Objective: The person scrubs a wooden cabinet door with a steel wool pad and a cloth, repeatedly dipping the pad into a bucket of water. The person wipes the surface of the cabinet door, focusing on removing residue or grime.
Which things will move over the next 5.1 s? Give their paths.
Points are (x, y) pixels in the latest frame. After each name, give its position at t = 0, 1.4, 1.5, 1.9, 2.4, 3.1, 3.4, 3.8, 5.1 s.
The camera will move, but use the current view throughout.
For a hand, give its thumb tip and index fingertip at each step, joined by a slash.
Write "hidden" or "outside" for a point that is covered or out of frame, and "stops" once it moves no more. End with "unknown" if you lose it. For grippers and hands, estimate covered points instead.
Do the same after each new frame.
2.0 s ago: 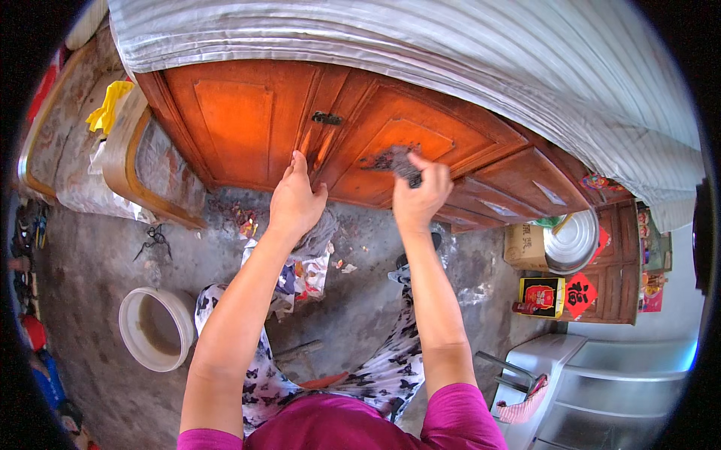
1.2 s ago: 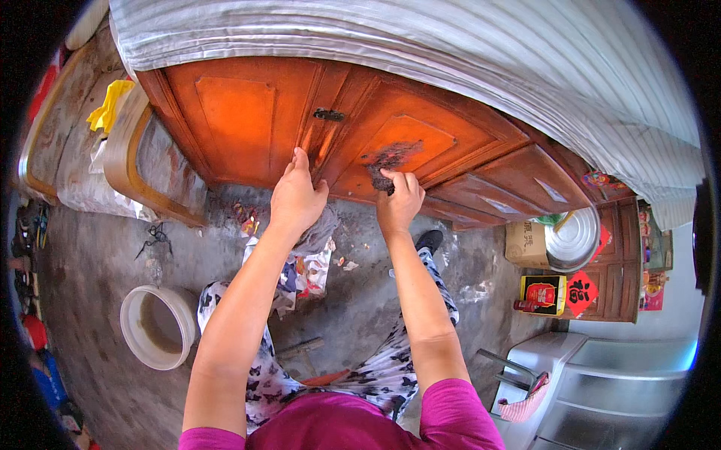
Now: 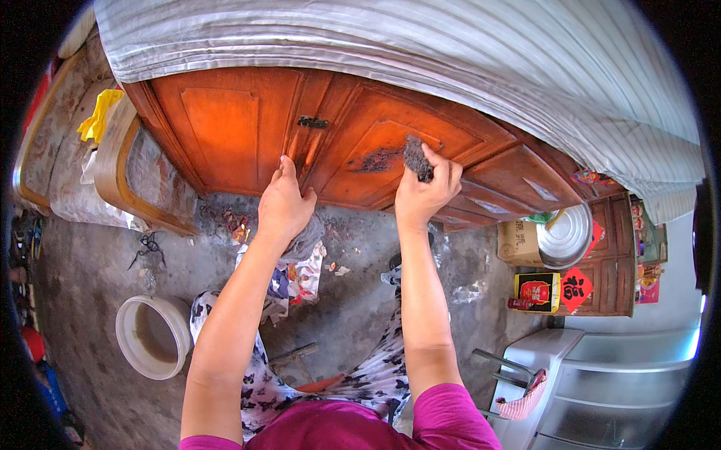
steel wool pad: (417, 159) (381, 179) (379, 187) (366, 185) (362, 176) (355, 188) (352, 185) (362, 176) (359, 175)
right hand: (411, 160)/(422, 150) (373, 173)/(387, 177) (371, 180)/(385, 181) (364, 180)/(376, 179) (357, 176)/(369, 173) (350, 190)/(359, 183) (345, 184)/(356, 183) (363, 170)/(375, 176) (363, 168)/(367, 169)

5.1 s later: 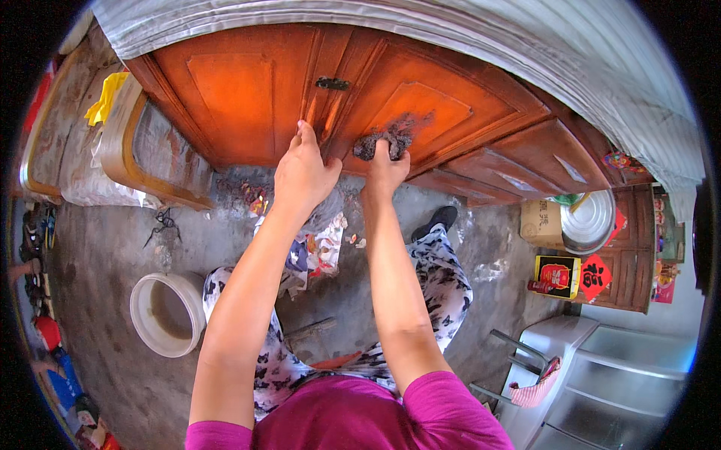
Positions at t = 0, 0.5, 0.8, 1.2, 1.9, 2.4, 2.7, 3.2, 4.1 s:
steel wool pad: (379, 146) (371, 155) (370, 154) (374, 144) (381, 150) (367, 154) (371, 141) (366, 159) (369, 145)
right hand: (383, 139)/(388, 140) (378, 142)/(378, 146) (378, 148)/(380, 151) (375, 139)/(380, 143) (381, 143)/(384, 145) (370, 142)/(373, 143) (377, 134)/(381, 134) (370, 144)/(371, 147) (371, 135)/(375, 137)

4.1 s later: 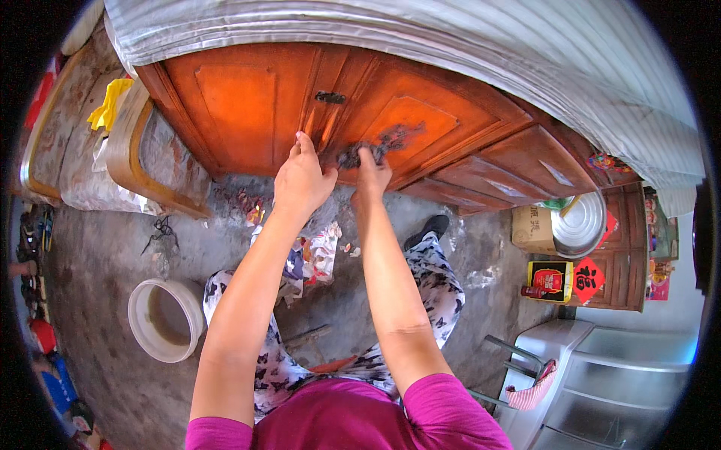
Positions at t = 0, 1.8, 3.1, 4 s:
steel wool pad: (360, 155) (363, 148) (372, 151) (380, 148)
right hand: (362, 146)/(366, 147) (368, 142)/(368, 144) (379, 141)/(380, 142) (385, 139)/(387, 140)

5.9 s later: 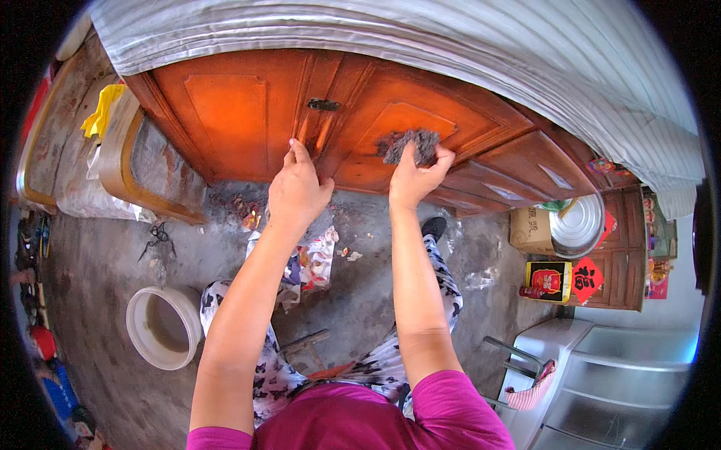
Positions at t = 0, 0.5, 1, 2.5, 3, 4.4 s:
steel wool pad: (411, 146) (425, 143) (409, 149) (407, 146) (392, 153) (407, 153)
right hand: (409, 139)/(425, 146) (415, 138)/(432, 137) (400, 148)/(419, 146) (407, 146)/(412, 141) (396, 163)/(397, 153) (412, 143)/(421, 150)

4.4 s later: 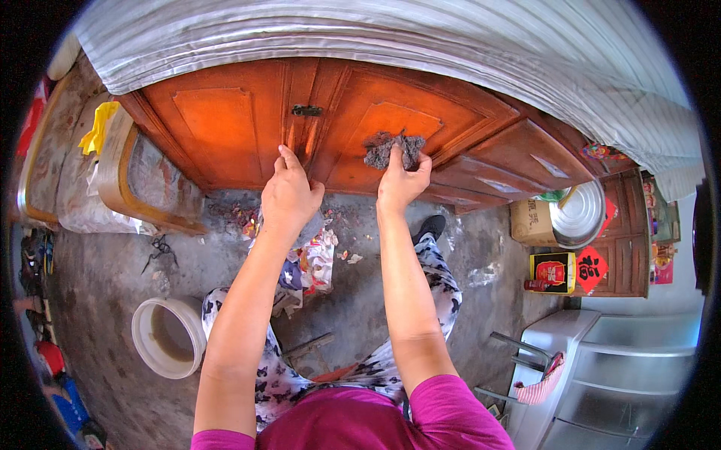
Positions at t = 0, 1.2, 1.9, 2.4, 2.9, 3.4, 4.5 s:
steel wool pad: (393, 152) (388, 143) (391, 141) (385, 158) (377, 154) (393, 138) (370, 180)
right hand: (397, 142)/(407, 149) (395, 137)/(401, 144) (394, 135)/(404, 142) (381, 148)/(401, 151) (376, 160)/(385, 152) (390, 138)/(395, 133) (372, 184)/(374, 175)

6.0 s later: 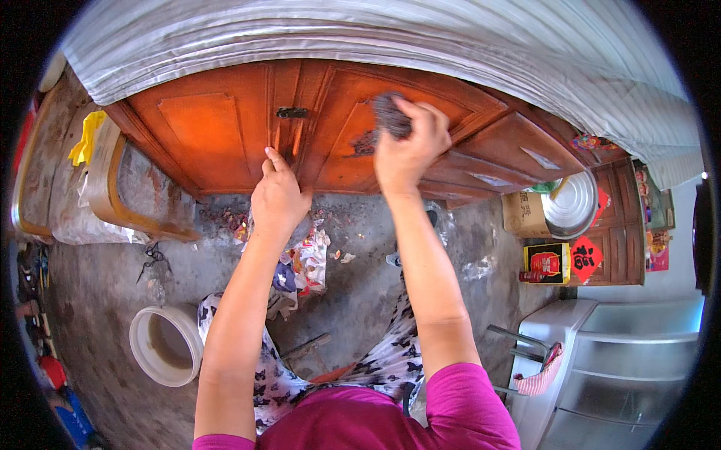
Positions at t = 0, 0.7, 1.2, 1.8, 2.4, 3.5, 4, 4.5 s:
steel wool pad: (392, 116) (360, 216) (389, 212) (406, 185) (433, 197) (441, 201) (434, 203) (428, 199)
gray cloth: hidden (293, 217) (303, 165) (275, 197) (364, 106) (372, 157) (437, 124) (428, 121)
left hand: (306, 186)/(264, 149) (283, 161)/(262, 148) (309, 174)/(287, 152) (293, 204)/(294, 179) (373, 119)/(364, 80) (384, 182)/(406, 171) (434, 132)/(451, 126) (412, 141)/(436, 131)
right hand: (387, 117)/(397, 103) (362, 213)/(363, 196) (398, 206)/(381, 185) (420, 177)/(406, 161) (449, 192)/(435, 176) (452, 196)/(445, 192) (447, 198)/(441, 193) (440, 195)/(432, 191)

